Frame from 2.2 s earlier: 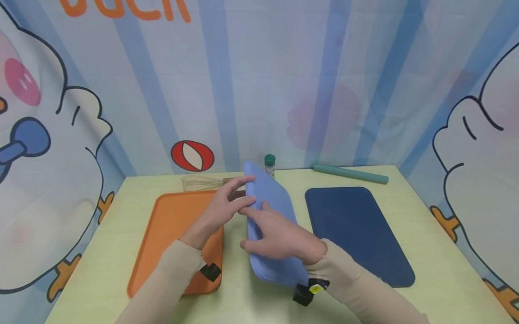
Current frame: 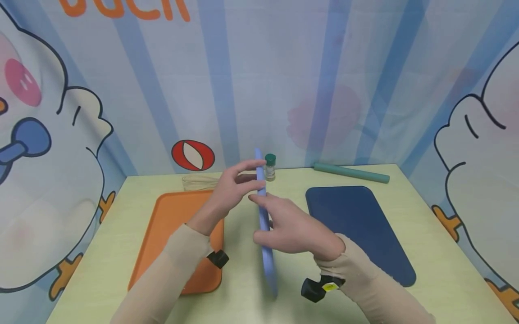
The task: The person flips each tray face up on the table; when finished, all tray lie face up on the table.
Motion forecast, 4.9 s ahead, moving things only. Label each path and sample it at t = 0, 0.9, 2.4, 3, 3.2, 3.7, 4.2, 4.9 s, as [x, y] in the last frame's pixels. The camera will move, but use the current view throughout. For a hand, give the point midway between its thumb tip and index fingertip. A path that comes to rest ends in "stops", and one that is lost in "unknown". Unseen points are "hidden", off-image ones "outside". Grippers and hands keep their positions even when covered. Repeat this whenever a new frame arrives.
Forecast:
light blue tray: [264, 224] [261, 223] [261, 214] [270, 207] [273, 207] [274, 208] [273, 207] [269, 207]
left hand: [265, 171] [269, 170] [250, 182] [240, 201] [241, 204] [239, 209] [235, 208] [231, 206]
right hand: [253, 207] [261, 206] [283, 200] [296, 196] [299, 195] [303, 199] [304, 201] [302, 206]

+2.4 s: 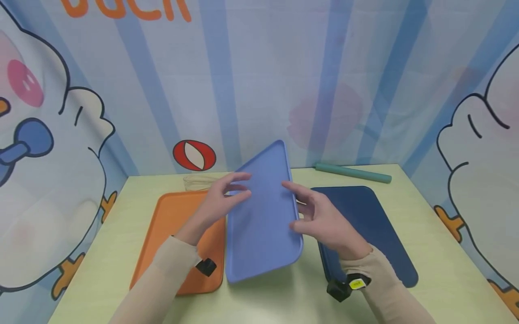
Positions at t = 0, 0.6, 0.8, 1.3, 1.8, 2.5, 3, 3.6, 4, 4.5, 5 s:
light blue tray: [262, 214] [272, 207] [274, 207] [276, 208] [274, 208] [270, 207] [269, 208] [270, 213] [270, 218] [270, 222] [271, 228]
left hand: [251, 182] [241, 201] [242, 205] [240, 209] [236, 208] [232, 206] [232, 206] [233, 208] [234, 211] [235, 218] [236, 222]
right hand: [284, 200] [298, 196] [300, 196] [305, 199] [306, 201] [304, 207] [302, 210] [303, 216] [303, 220] [302, 223] [302, 227]

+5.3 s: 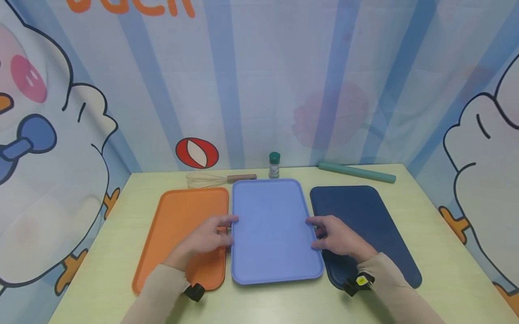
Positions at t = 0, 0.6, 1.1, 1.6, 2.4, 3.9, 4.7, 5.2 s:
left hand: [239, 223] [239, 223] [240, 223] [241, 223] [240, 223] [255, 218] [298, 220] [315, 216]
right hand: [304, 227] [304, 228] [304, 227] [304, 228] [306, 230] [308, 223] [341, 217] [368, 223]

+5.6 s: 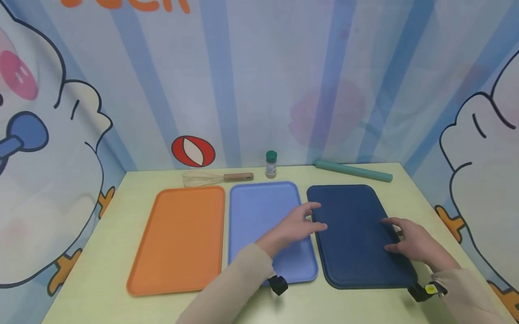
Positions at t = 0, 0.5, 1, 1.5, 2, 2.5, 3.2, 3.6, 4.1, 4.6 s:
left hand: [318, 210] [323, 210] [326, 213] [327, 212] [327, 209] [327, 207] [320, 201] stops
right hand: [374, 230] [377, 235] [376, 234] [375, 232] [375, 232] [374, 231] [373, 229] [368, 225] [350, 219] [327, 226]

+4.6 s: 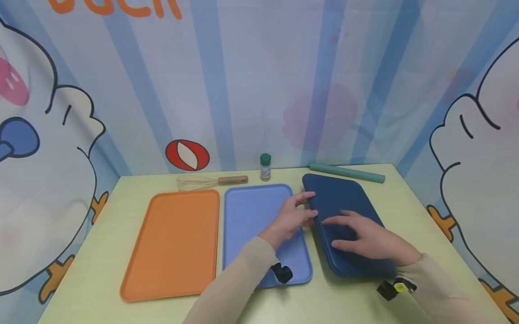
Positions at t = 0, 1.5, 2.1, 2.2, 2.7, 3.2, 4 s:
dark navy tray: [351, 226] [348, 221] [347, 219] stops
left hand: [312, 199] [320, 191] [321, 185] [321, 184] [323, 179] [327, 175] [335, 170]
right hand: [321, 227] [315, 225] [316, 220] [317, 219] [321, 214] [325, 209] [335, 202]

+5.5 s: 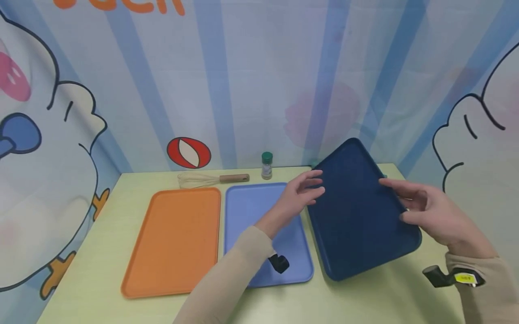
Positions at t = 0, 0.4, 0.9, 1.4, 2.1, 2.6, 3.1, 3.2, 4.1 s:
dark navy tray: [358, 211] [358, 207] [355, 202] [353, 205] [350, 216] [349, 219] [350, 222] stops
left hand: [318, 179] [307, 194] [311, 210] [307, 215] [309, 221] [310, 223] [310, 222] [311, 222] [319, 219]
right hand: [377, 195] [383, 193] [386, 193] [383, 203] [373, 215] [373, 220] [375, 223] stops

